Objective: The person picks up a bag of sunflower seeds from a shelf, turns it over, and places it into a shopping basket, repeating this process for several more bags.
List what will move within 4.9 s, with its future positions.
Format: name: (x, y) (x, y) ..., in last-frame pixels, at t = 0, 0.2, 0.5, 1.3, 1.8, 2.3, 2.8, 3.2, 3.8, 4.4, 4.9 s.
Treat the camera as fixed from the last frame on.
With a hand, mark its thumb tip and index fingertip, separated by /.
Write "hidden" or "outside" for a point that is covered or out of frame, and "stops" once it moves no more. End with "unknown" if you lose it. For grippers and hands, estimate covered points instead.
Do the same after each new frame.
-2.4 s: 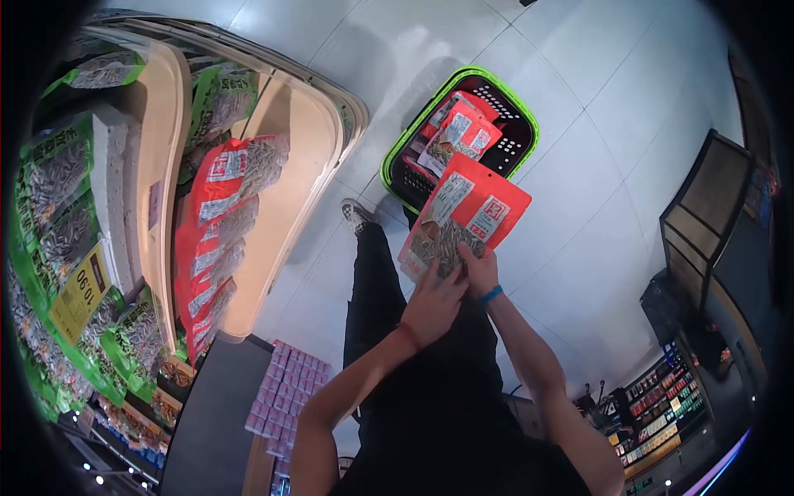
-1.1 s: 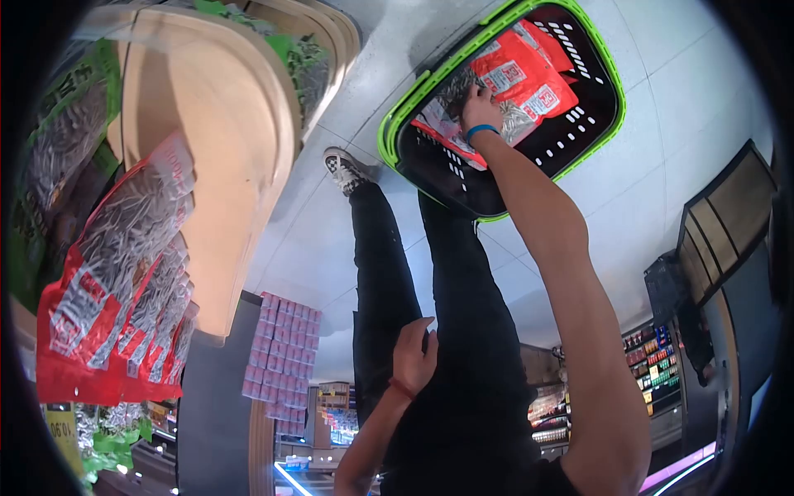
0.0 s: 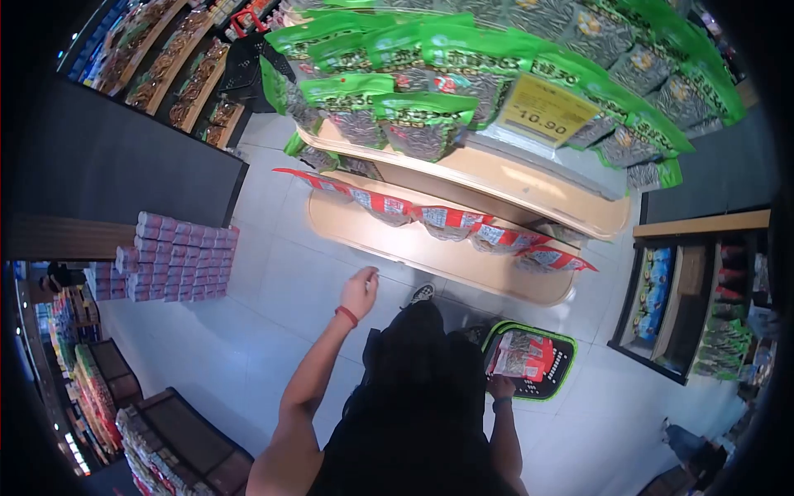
red sunflower seed bag: (323, 185) (323, 185) (326, 186) (302, 232) (374, 224) (381, 249) (379, 250) (386, 253) (374, 238) (450, 255) (443, 268)
left hand: (374, 276)/(376, 271) (312, 221)/(311, 204) (301, 181)/(305, 173) (235, 225)/(239, 217) (265, 260)/(259, 234) (353, 329)/(356, 295) (360, 327)/(361, 299) (354, 316)/(364, 297) (364, 320)/(344, 295) (374, 345)/(369, 296) (396, 345)/(401, 304)
right hand: (494, 375)/(492, 378) (491, 371)/(492, 370) (486, 375)/(488, 372) (367, 273)/(373, 234) (392, 237)/(382, 225) (409, 255)/(396, 247) (405, 318)/(404, 269) (414, 319)/(413, 272) (404, 330)/(425, 261) (484, 342)/(471, 292) (453, 344)/(462, 317)

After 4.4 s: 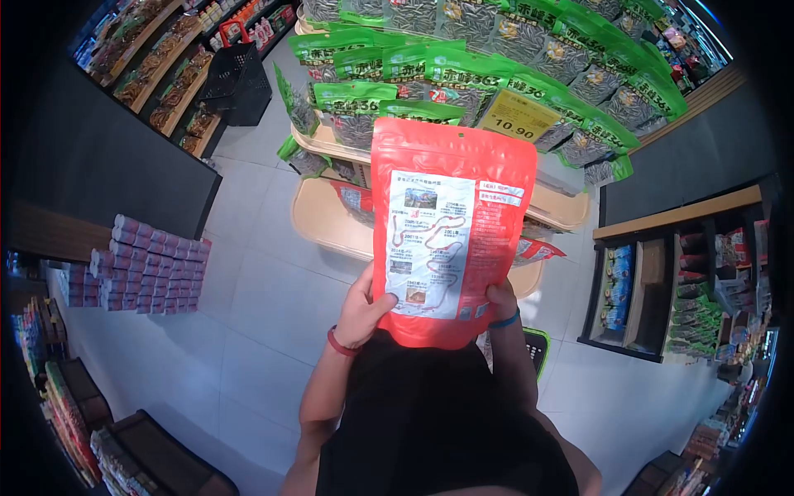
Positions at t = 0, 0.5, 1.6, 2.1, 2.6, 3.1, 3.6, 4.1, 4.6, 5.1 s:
red sunflower seed bag: (447, 232) (441, 245) (531, 354) (522, 364) (516, 384) (521, 355) (520, 349) stops
left hand: (401, 296)/(393, 256) (414, 303)/(415, 268) (520, 351)/(540, 336) (517, 364)/(535, 364) (502, 372)/(510, 366) (481, 365)/(481, 359) (480, 360)/(480, 356) (481, 355)/(479, 351) (483, 352)/(483, 348) (425, 304)/(423, 299)
right hand: (490, 291)/(470, 257) (464, 297)/(466, 277) (539, 379)/(548, 366) (539, 391)/(528, 381) (519, 398)/(520, 397) (502, 352)/(496, 350) (508, 349)/(513, 352) (503, 346)/(506, 346) (504, 358)/(504, 359) (477, 372)/(473, 374)

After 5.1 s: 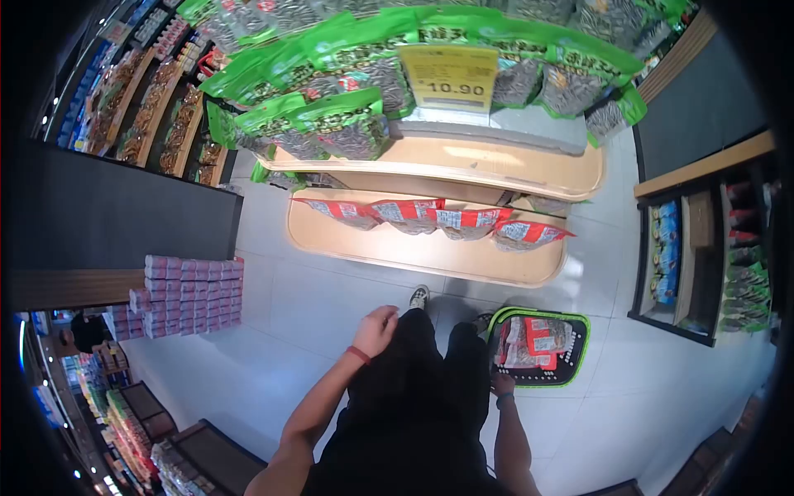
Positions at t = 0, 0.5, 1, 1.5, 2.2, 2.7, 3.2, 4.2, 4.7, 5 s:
red sunflower seed bag: (344, 213) (351, 212) (344, 225) (311, 255) (347, 269) (377, 286) (364, 263) (380, 249) (392, 261) (426, 255)
left hand: (395, 316)/(395, 309) (314, 203)/(317, 194) (301, 225)/(304, 226) (244, 264)/(247, 261) (298, 325)/(298, 302) (336, 347)/(336, 325) (343, 360)/(337, 333) (404, 387)/(378, 350) (414, 377)/(399, 351) (434, 361)/(399, 336)
right hand: (495, 372)/(491, 374) (478, 356)/(475, 358) (465, 346)/(463, 349) (339, 295)/(341, 259) (330, 262)/(324, 259) (381, 247)/(368, 262) (384, 342)/(369, 301) (415, 371)/(399, 303) (433, 364)/(419, 299) (462, 354)/(485, 276)

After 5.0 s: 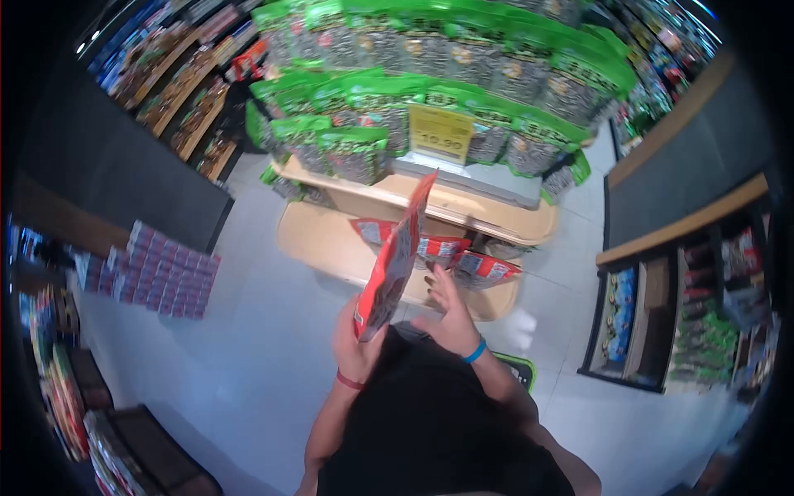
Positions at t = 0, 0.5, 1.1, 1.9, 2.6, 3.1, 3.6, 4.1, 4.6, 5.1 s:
red sunflower seed bag: (395, 260) (515, 298) (439, 346) (446, 391) (480, 408) (480, 391) (472, 393) stops
red sunflower seed bag: (373, 233) (373, 233) (373, 233) (373, 233) (373, 233) (373, 233) (373, 233) (373, 233) (373, 233) (390, 237)
left hand: (390, 325)/(367, 299) (425, 355)/(454, 332) (377, 342)/(405, 324) (404, 373)/(425, 365) (419, 356)/(417, 352) (421, 363)/(418, 360) (416, 365)/(412, 365) (401, 353)/(401, 354) (345, 293)/(348, 293) (362, 225)/(364, 217)
right hand: (412, 321)/(436, 266) (498, 330)/(503, 313) (406, 376)/(426, 368) (415, 406)/(426, 402) (468, 412)/(467, 413) (463, 397)/(469, 399) (455, 389)/(477, 383) (461, 386)/(466, 386) (416, 383)/(415, 387) (403, 364)/(401, 365)

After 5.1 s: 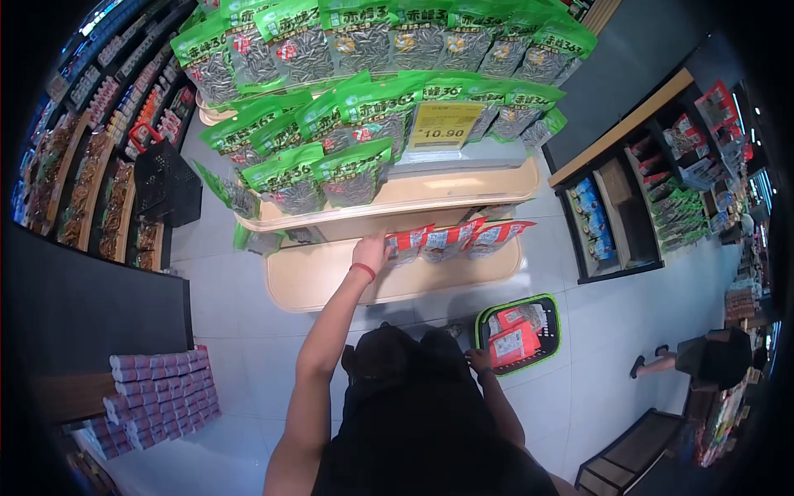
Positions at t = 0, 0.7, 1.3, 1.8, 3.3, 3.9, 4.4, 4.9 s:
red sunflower seed bag: (404, 244) (368, 266) (406, 255) (415, 252) (466, 280) (486, 301) (521, 333) (525, 343)
left hand: (389, 246)/(386, 236) (326, 270)/(330, 264) (387, 314)/(383, 286) (402, 309)/(401, 287) (407, 334)/(407, 296) (450, 342)/(458, 324) (499, 339)/(503, 332) (471, 325)/(464, 327)
right hand: (468, 351)/(465, 353) (426, 292)/(436, 267) (442, 270)/(434, 257) (441, 315)/(448, 273) (486, 332)/(479, 295) (503, 345)/(510, 318) (533, 352)/(528, 344) (524, 348)/(521, 348)

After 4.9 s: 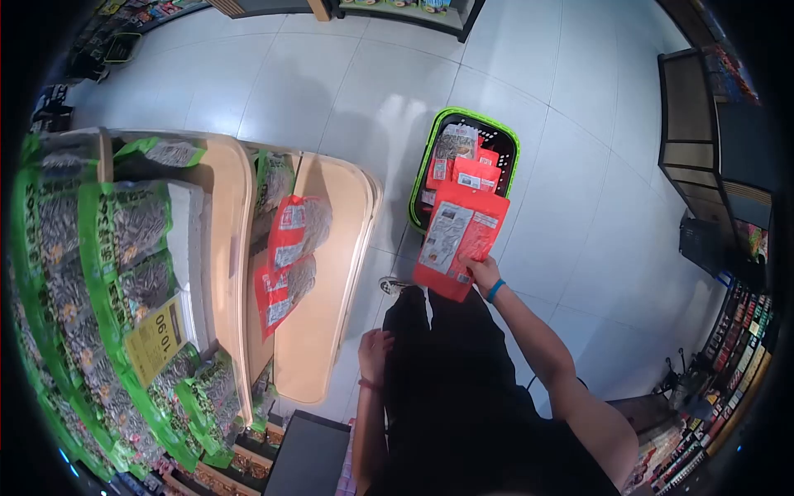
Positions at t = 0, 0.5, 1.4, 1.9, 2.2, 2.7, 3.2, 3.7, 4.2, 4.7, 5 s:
red sunflower seed bag: (459, 241) (451, 189) stops
red sunflower seed bag: (284, 294) (284, 294) (284, 294) (284, 294) (284, 294) (276, 315) (277, 396) (277, 398) (290, 393) (300, 391) (300, 391)
left hand: (379, 335)/(380, 331) (397, 336)/(396, 338) (390, 337)/(392, 335) (344, 360)/(342, 356) (263, 361)/(250, 360) (264, 364)/(261, 357) (234, 464)/(241, 459) (282, 462)/(273, 450) (292, 456)/(284, 438) (310, 451)/(298, 441) (311, 451)/(300, 442)
right hand: (460, 257)/(461, 251) (455, 212)/(461, 216) (442, 208)/(445, 202) (462, 261)/(468, 264) (456, 288)/(462, 288) (416, 306)/(418, 304) (262, 411)/(266, 398) (243, 433)/(250, 425) (303, 445)/(288, 429) (315, 440)/(299, 422) (326, 444)/(306, 422)

